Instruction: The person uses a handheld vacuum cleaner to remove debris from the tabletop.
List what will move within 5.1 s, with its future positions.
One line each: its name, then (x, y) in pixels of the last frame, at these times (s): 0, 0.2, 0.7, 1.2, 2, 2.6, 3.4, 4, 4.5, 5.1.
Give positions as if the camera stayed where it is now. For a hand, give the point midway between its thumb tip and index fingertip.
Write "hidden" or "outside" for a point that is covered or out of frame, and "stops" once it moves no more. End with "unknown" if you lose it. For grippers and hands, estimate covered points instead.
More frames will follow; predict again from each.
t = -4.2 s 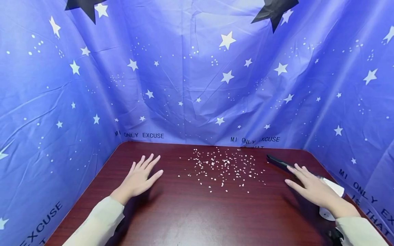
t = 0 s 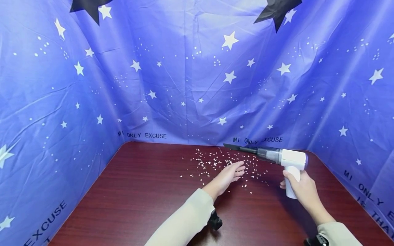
white handheld vacuum cleaner with black nozzle: (285, 158) (277, 158) (260, 162) (251, 164) (240, 155) (238, 152) (234, 151) (232, 152) (232, 152) (227, 153)
left hand: (245, 164) (246, 160) (242, 158) (235, 157) (227, 153) (224, 151) (222, 152) (220, 154) (220, 156) (215, 157)
right hand: (290, 173) (283, 173) (266, 179) (253, 181) (243, 171) (241, 166) (237, 163) (235, 163) (236, 164) (231, 164)

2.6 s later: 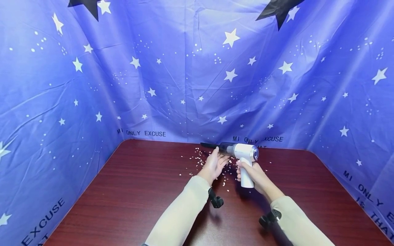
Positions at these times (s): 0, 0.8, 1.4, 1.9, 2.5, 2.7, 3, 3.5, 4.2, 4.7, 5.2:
white handheld vacuum cleaner with black nozzle: (238, 151) (234, 150) (232, 151) (231, 151) (227, 152) (223, 152) (220, 152) (227, 154) (227, 156) (227, 157) (236, 156)
left hand: (224, 150) (221, 151) (220, 153) (219, 155) (214, 156) (212, 155) (210, 155) (215, 160) (215, 163) (216, 163) (225, 161)
right hand: (241, 166) (236, 162) (234, 163) (235, 164) (231, 164) (227, 164) (225, 164) (233, 165) (235, 168) (236, 169) (245, 169)

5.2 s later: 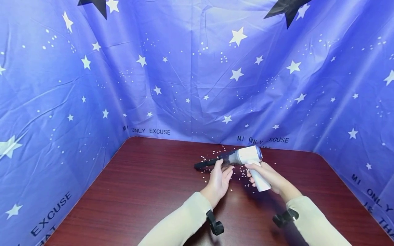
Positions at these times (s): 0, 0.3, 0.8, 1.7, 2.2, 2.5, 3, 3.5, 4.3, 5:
white handheld vacuum cleaner with black nozzle: (241, 156) (248, 151) (249, 151) (243, 153) (246, 155) (246, 156) (249, 157) (257, 159) (252, 160) (252, 162)
left hand: (229, 161) (235, 153) (237, 153) (232, 156) (235, 158) (234, 159) (237, 162) (244, 165) (240, 165) (239, 169)
right hand: (249, 169) (255, 164) (254, 163) (249, 165) (253, 167) (252, 169) (257, 170) (265, 174) (261, 175) (261, 176)

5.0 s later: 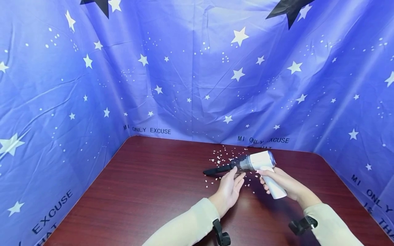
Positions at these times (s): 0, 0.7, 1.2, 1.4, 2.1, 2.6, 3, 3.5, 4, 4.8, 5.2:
white handheld vacuum cleaner with black nozzle: (253, 162) (257, 166) (266, 163) (270, 164) (272, 168) (274, 171) (274, 169) (273, 165) (270, 165) (266, 162) (260, 160)
left hand: (240, 168) (247, 174) (254, 168) (257, 168) (260, 175) (262, 179) (261, 175) (260, 169) (257, 167) (254, 163) (248, 161)
right hand: (262, 176) (269, 180) (277, 179) (281, 179) (284, 184) (288, 188) (287, 186) (282, 181) (278, 181) (272, 177) (265, 174)

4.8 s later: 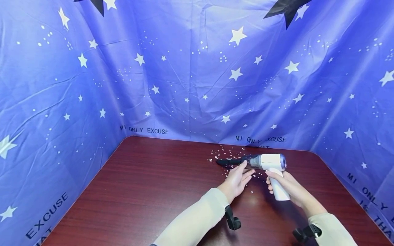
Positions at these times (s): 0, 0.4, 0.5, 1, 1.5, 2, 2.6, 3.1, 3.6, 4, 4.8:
white handheld vacuum cleaner with black nozzle: (264, 162) (258, 160) (257, 160) (257, 158) (259, 159) (258, 157) (252, 157) (250, 157) (253, 154) stops
left hand: (252, 163) (246, 161) (246, 161) (246, 159) (248, 158) (247, 156) (241, 155) (241, 156) (247, 155) (244, 157) (248, 156)
right hand: (270, 176) (264, 174) (262, 174) (262, 172) (264, 172) (262, 170) (255, 169) stops

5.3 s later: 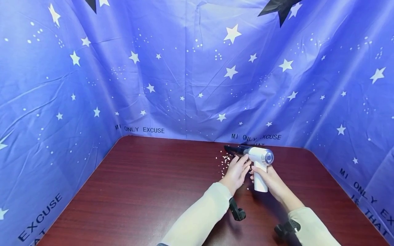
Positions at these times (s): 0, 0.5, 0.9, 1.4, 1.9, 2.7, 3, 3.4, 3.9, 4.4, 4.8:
white handheld vacuum cleaner with black nozzle: (253, 154) (256, 156) (258, 158) (261, 159) (266, 157) (268, 161) (269, 162) (270, 162) (269, 163) (271, 165) (273, 167)
left hand: (247, 156) (252, 158) (254, 161) (257, 160) (260, 159) (262, 163) (262, 165) (264, 166) (261, 167) (263, 170) (266, 172)
right hand: (255, 168) (261, 170) (264, 172) (268, 172) (271, 170) (275, 173) (277, 175) (279, 177) (278, 178) (281, 181) (284, 182)

